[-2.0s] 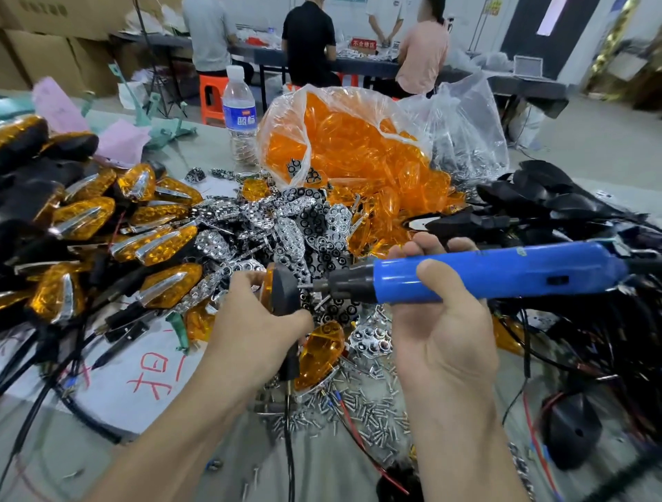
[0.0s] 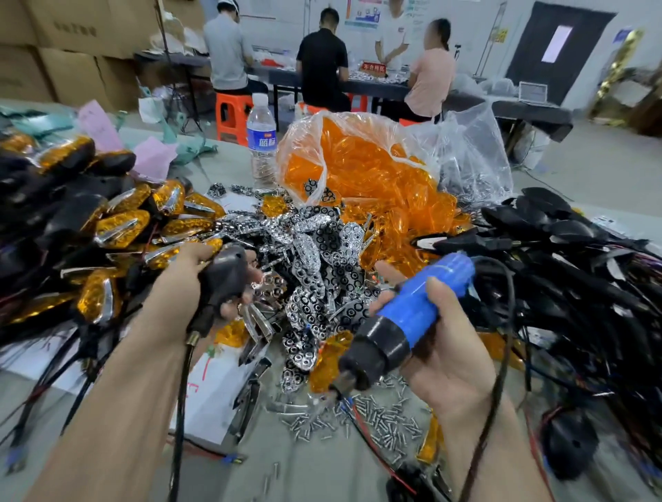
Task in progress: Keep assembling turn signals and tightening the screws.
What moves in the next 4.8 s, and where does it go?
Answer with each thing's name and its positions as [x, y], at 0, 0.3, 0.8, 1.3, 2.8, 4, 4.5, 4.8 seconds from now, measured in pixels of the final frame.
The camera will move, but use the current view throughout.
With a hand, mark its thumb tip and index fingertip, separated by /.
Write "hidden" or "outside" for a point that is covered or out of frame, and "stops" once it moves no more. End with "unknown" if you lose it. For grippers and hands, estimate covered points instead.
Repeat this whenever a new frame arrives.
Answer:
blue electric screwdriver: [403, 321] [402, 335] [406, 319] [403, 378] stops
assembled amber and black turn signal: [222, 277] [199, 224] [189, 232] [181, 240] stops
amber lens: [331, 361] [331, 361] [331, 361] hidden [317, 294] [324, 294] [322, 297] [328, 298]
chrome trim strip: hidden hidden hidden hidden hidden hidden [370, 253] [347, 301]
left hand: [218, 249]/[250, 262] [213, 230]/[201, 196] [229, 246]/[218, 211] [324, 326]/[340, 316] [309, 284]/[319, 273] [311, 284]/[327, 276] [311, 288]/[326, 280] [321, 293]/[334, 280]
right hand: [418, 277]/[381, 265] [382, 291]/[392, 315] [399, 302]/[415, 306] [335, 347]/[340, 341] [376, 277]/[369, 237] [372, 244]/[378, 252] [376, 254]/[371, 248] [360, 286]/[347, 292]

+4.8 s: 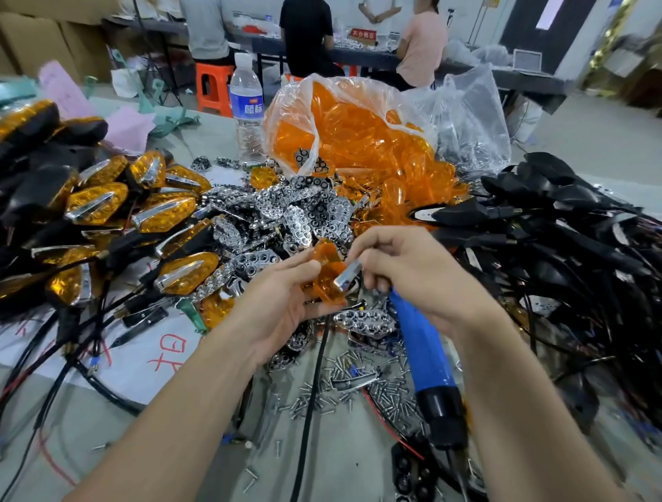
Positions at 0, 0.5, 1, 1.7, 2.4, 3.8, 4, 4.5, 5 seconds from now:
amber lens: [328, 272] [327, 286] [337, 280] [331, 266] [337, 269] [371, 322] [369, 343] [364, 352] [362, 365]
chrome trim strip: [349, 274] [361, 290] [349, 283] [346, 282] [340, 287] [373, 327] hidden hidden hidden
left hand: [320, 267]/[333, 253] [336, 281]/[344, 264] [351, 313]/[345, 254] [327, 281]/[331, 242] [334, 281]/[343, 248] [367, 319]/[374, 285] [363, 333]/[376, 298] [387, 328]/[373, 294] [361, 276]/[350, 242]
right hand: [362, 259]/[348, 264] [369, 278]/[380, 272] [349, 274]/[356, 267] [345, 278]/[337, 280] [338, 271]/[349, 281] [372, 309]/[386, 336] [466, 265]/[462, 290] [493, 292]/[497, 283] [383, 324]/[387, 316]

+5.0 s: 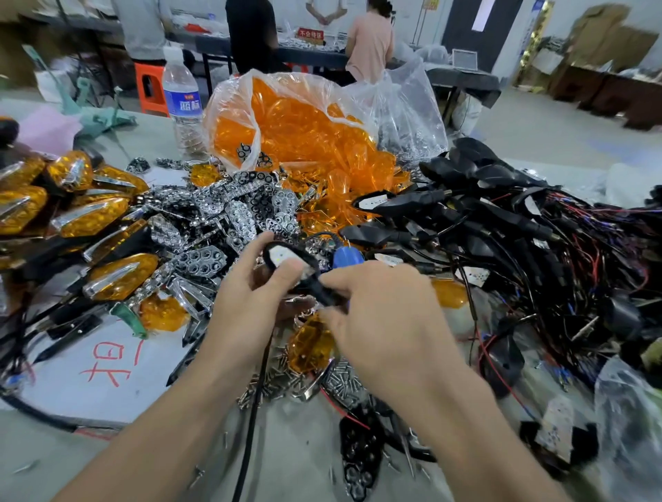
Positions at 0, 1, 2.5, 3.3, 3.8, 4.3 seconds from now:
black signal housing with cable: [293, 265] [288, 283] [263, 275] [262, 299] [267, 294] [275, 288]
chrome reflector plate: hidden hidden [305, 233] [267, 275] [264, 276] [269, 274]
left hand: [299, 261]/[286, 230] [290, 296]/[312, 268] [262, 268]/[264, 249] [263, 251]/[272, 252] [255, 257]/[267, 252] [263, 252]/[282, 252]
right hand: [321, 304]/[326, 297] [292, 272]/[287, 255] [318, 247]/[323, 220] [270, 283]/[270, 266] [272, 279]/[273, 286] [284, 281]/[276, 266]

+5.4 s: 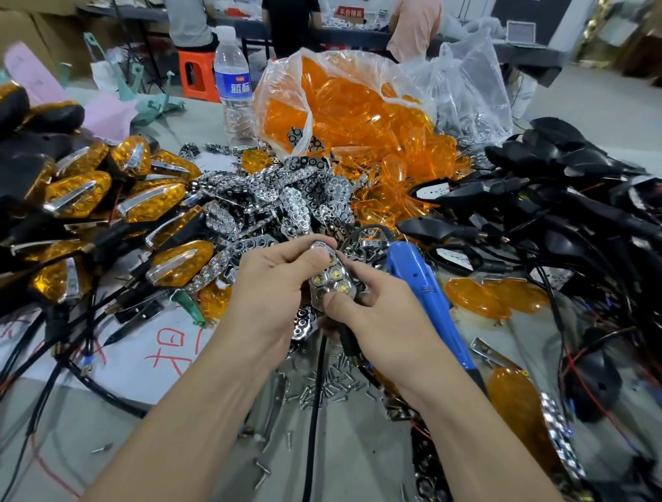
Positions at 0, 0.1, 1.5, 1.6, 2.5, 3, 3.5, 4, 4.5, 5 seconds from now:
amber lens: [370, 354] [370, 354] [370, 354] [365, 380] [364, 276] [360, 281] [342, 275] [343, 273] [347, 272] [343, 265]
chrome trim strip: hidden hidden hidden hidden [355, 286] [372, 286] [356, 281] [356, 277] [359, 275] [356, 269]
black signal housing with cable: [333, 290] [334, 289] [312, 291] [312, 291] [332, 297] [329, 293] [326, 290] [333, 286] [334, 284] [329, 284]
chrome reflector plate: [331, 277] [330, 276] [308, 277] [309, 278] [330, 285] [327, 279] [318, 269] hidden hidden hidden
left hand: [323, 252]/[339, 249] [322, 249]/[338, 245] [309, 284]/[323, 250] [312, 287]/[323, 251] [342, 306]/[355, 262] [333, 293]/[344, 256] [327, 289]/[339, 250] [324, 282]/[340, 247] [332, 276]/[341, 239] [332, 273]/[337, 239]
right hand: [320, 293]/[316, 258] [321, 293]/[315, 268] [357, 319]/[375, 344] [332, 330]/[371, 346] [376, 280]/[374, 244] [341, 304]/[328, 275] [333, 303]/[322, 247] [330, 307]/[334, 253] [339, 312]/[339, 263] [337, 284]/[339, 260]

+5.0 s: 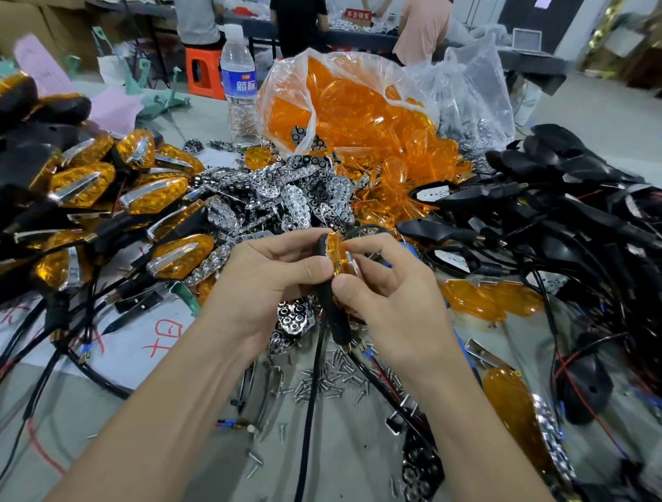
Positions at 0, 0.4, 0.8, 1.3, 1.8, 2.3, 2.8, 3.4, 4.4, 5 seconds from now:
amber lens: [340, 261] [342, 259] [331, 277] [332, 272] [351, 257] [406, 258] [378, 257] [349, 285] [347, 291] [339, 287]
chrome trim strip: [353, 266] [354, 267] [339, 285] [325, 281] [350, 266] [393, 273] [360, 254] [349, 264] [347, 287] [341, 275]
black signal housing with cable: [326, 279] [329, 282] [336, 290] [350, 269] [362, 260] [394, 240] [362, 243] [345, 257] [351, 258] [343, 257]
left hand: [329, 269]/[335, 236] [335, 270]/[340, 233] [333, 256]/[338, 239] [318, 257]/[325, 243] [347, 255]/[340, 229] [373, 284]/[351, 214] [363, 245]/[377, 245] [347, 255]/[362, 235] [359, 276]/[379, 248] [343, 243]/[361, 241]
right hand: [334, 280]/[336, 257] [332, 284]/[335, 234] [334, 275]/[346, 228] [329, 280]/[322, 256] [329, 284]/[332, 261] [385, 276]/[376, 238] [357, 278]/[367, 253] [336, 278]/[344, 238] [357, 270]/[345, 245] [337, 277]/[337, 243]

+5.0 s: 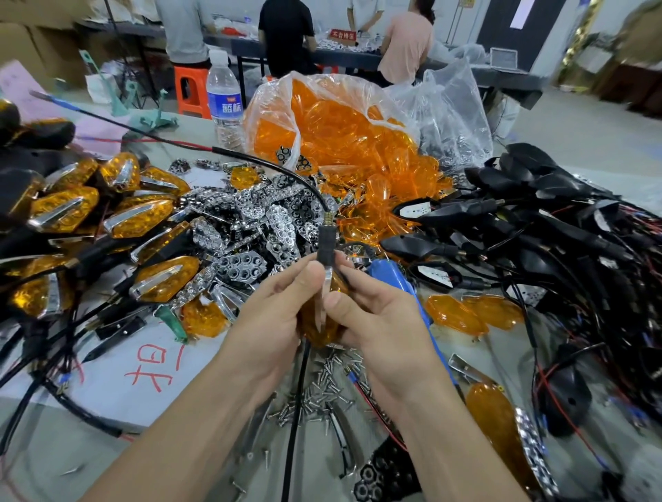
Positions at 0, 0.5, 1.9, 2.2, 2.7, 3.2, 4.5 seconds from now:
amber lens: [322, 307] [339, 303] [337, 266] [339, 267] [333, 271] [326, 281] [395, 283]
chrome trim strip: [324, 296] [332, 296] hidden hidden hidden hidden [398, 289]
black signal housing with cable: [326, 277] [336, 273] [353, 272] [356, 275] [360, 265] [343, 281] [398, 305]
left hand: [324, 266]/[344, 260] [325, 266]/[343, 264] [351, 290]/[355, 242] [351, 282]/[359, 245] [350, 288]/[344, 242] [337, 271]/[345, 244] [345, 294]/[363, 295]
right hand: [321, 298]/[319, 264] [329, 309]/[334, 265] [359, 283]/[352, 253] [360, 280]/[364, 236] [340, 283]/[324, 257] [324, 292]/[316, 279] [399, 273]/[366, 272]

